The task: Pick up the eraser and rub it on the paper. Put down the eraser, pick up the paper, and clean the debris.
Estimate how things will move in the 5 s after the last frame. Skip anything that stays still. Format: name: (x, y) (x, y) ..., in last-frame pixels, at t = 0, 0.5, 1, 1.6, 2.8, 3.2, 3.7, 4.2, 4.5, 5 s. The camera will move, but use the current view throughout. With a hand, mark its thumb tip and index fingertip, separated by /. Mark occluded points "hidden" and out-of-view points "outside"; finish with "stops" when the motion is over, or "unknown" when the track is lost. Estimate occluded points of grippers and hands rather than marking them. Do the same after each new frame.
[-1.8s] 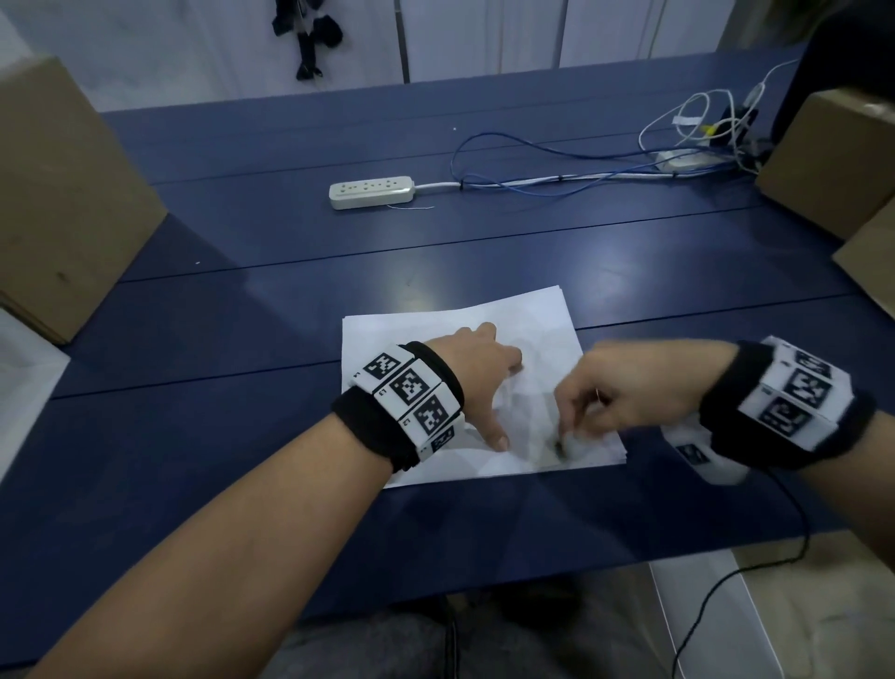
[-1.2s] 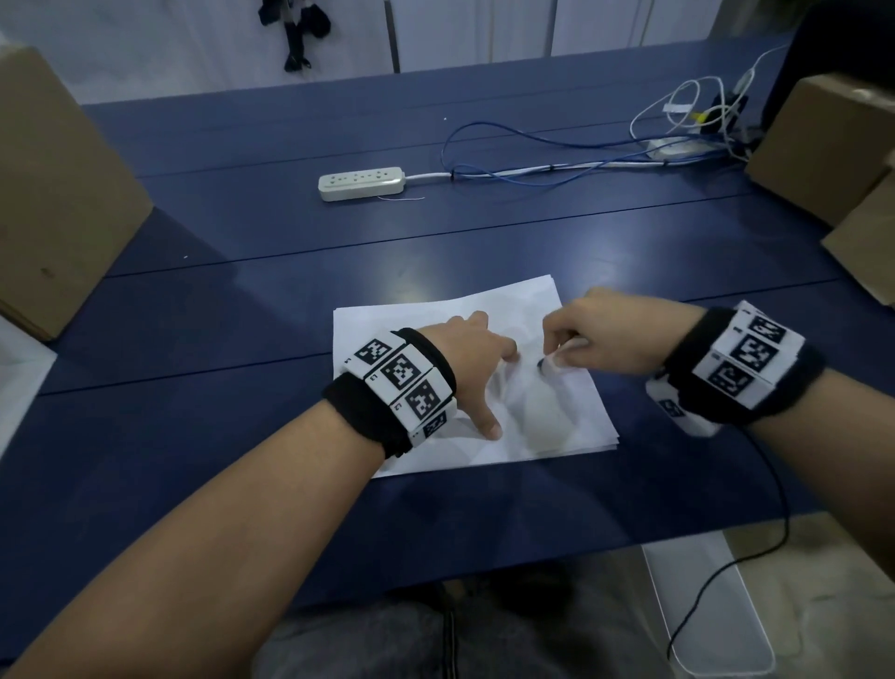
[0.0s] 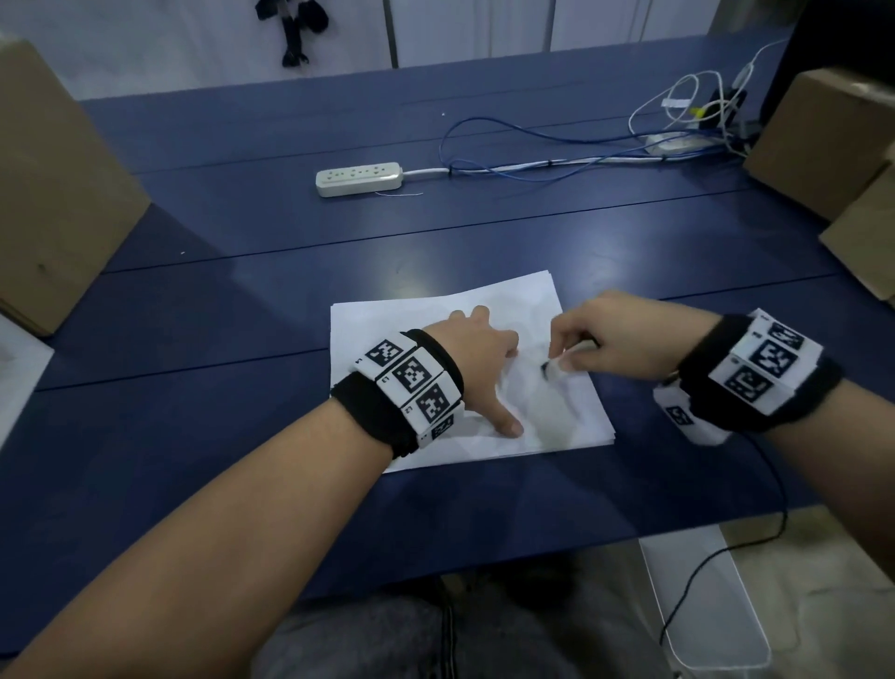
white eraser: (562, 361) (563, 427) (565, 410) (558, 383) (686, 343) stops
stack of white paper: (467, 372) (467, 372) (467, 372) (467, 372) (467, 372) (468, 373) (464, 378) (464, 373) (513, 411) (715, 671)
left hand: (523, 438)/(508, 359) (523, 439)/(505, 358) (522, 439)/(506, 357) (521, 438)/(505, 356) (373, 361)/(336, 339) (396, 388)/(341, 393) (392, 415)/(356, 419) (394, 416)/(353, 417) (387, 420)/(381, 438) (619, 641)/(610, 642)
right hand: (560, 367)/(554, 367) (569, 418)/(561, 421) (568, 406)/(557, 411) (565, 381)/(559, 381) (681, 339)/(698, 350) (562, 359)/(582, 368) (551, 361)/(562, 351) (554, 354)/(563, 346) (630, 413)/(612, 412) (819, 678)/outside

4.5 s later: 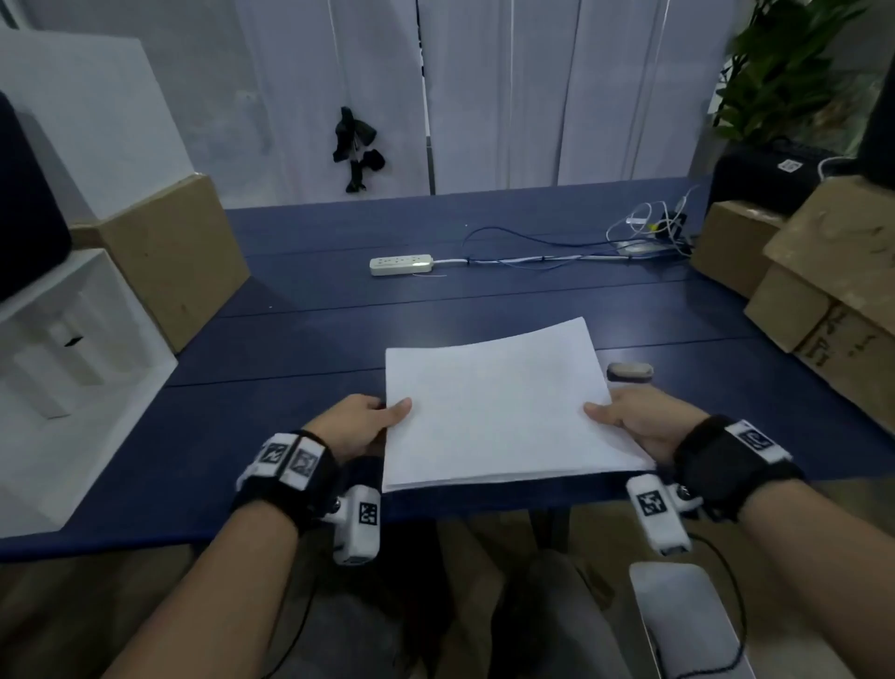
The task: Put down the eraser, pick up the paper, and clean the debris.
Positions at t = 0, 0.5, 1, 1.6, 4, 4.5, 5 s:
stack of white paper: (501, 410) (672, 651) (650, 591) (666, 601) hidden hidden (655, 587)
left hand: (411, 401)/(405, 422) (583, 604)/(579, 612) (615, 581)/(592, 587) (606, 598)/(587, 592) unknown
right hand: (584, 412)/(574, 416) (763, 661)/outside (673, 581)/(657, 576) (643, 571)/(624, 555) (629, 562)/(616, 545) (642, 593)/(618, 568) (662, 589)/(632, 568)

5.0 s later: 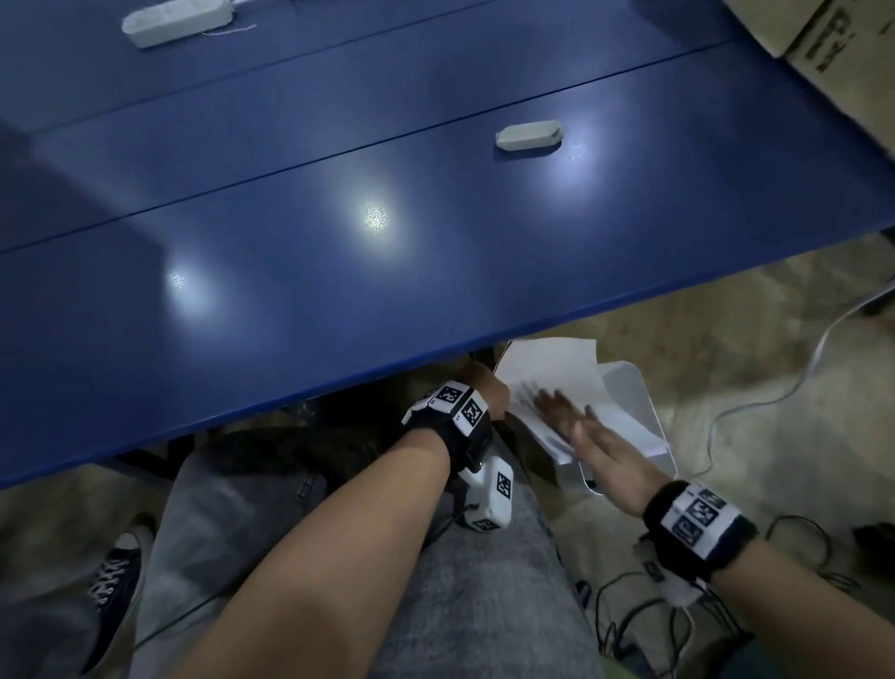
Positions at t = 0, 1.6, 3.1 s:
stack of white paper: (571, 399) (559, 402) (255, 148)
left hand: (496, 389)/(485, 384) (491, 394)/(480, 387) (71, 137)/(84, 156)
right hand: (563, 418)/(539, 392) (592, 400)/(593, 381) (406, 85)/(414, 87)

